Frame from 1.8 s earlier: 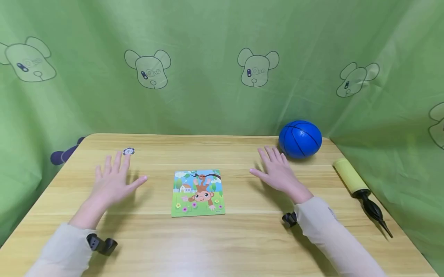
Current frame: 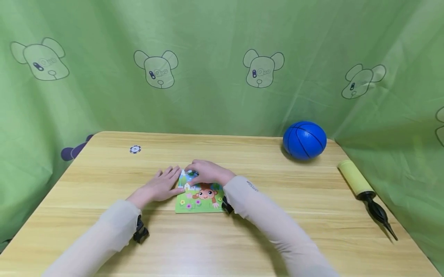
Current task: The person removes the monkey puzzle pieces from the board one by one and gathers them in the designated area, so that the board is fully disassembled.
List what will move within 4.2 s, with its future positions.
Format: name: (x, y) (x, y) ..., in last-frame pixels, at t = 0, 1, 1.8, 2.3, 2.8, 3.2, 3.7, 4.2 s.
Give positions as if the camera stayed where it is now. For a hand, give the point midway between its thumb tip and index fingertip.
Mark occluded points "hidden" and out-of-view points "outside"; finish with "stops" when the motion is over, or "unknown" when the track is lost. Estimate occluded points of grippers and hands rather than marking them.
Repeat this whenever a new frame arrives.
puzzle piece with cloud and treetop: (187, 175) (186, 174) (195, 167) (232, 171) (246, 174) stops
right hand: (198, 177) (196, 177) (209, 163) (244, 164) (258, 167) (258, 169) (247, 164) (216, 174)

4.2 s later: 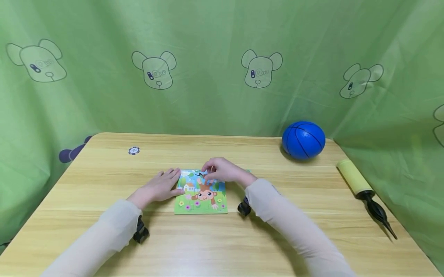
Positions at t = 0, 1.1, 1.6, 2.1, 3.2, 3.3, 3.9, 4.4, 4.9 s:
puzzle piece with monkey tail on branch: (201, 176) (201, 176) (197, 177) (198, 175) (212, 169) (224, 169) (268, 175) (273, 176) (273, 175)
right hand: (215, 175) (205, 178) (205, 178) (205, 177) (228, 164) (236, 163) (277, 169) (282, 170) (282, 169)

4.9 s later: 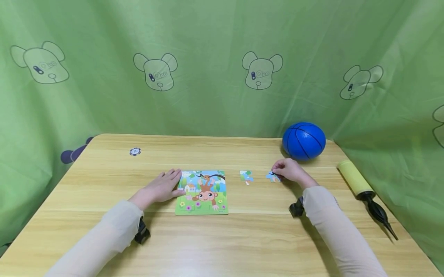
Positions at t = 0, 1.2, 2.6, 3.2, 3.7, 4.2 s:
puzzle piece with dark branch and sky: (217, 177) (217, 177) (216, 178) (217, 176) (226, 174) (267, 174)
right hand: (283, 170) (225, 181) (223, 179) (225, 176) (239, 169) (282, 170)

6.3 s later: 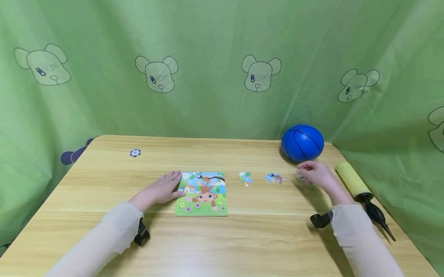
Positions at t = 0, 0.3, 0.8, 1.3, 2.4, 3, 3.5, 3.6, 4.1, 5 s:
puzzle piece with little house: (188, 192) (188, 192) (188, 192) (188, 192) (189, 189) (191, 190) (221, 193) (230, 194) (250, 200) (249, 203)
right hand: (306, 169) (274, 171) (230, 186) (207, 191) (202, 190) (208, 182) (236, 186) (243, 187) (262, 193) (262, 192)

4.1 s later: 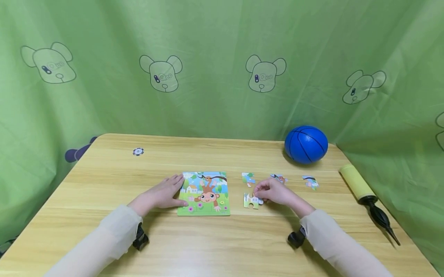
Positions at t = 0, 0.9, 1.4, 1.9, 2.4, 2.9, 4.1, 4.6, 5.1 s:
puzzle piece with monkey face: (204, 192) (204, 192) (204, 192) (204, 192) (205, 192) (206, 192) (209, 191) (237, 191) (269, 200)
right hand: (265, 194) (265, 193) (239, 188) (221, 192) (215, 188) (215, 189) (223, 179) (253, 184) (283, 191)

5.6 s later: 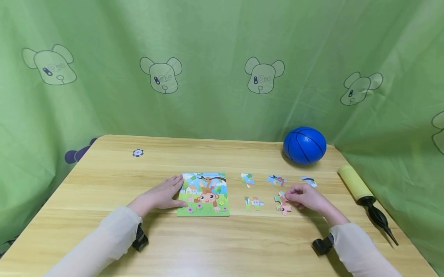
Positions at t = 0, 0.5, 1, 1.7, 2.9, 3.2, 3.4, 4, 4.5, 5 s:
right hand: (295, 196) (295, 196) (284, 190) (244, 190) (222, 193) (223, 192) (223, 191) (226, 191) (231, 196) (236, 186)

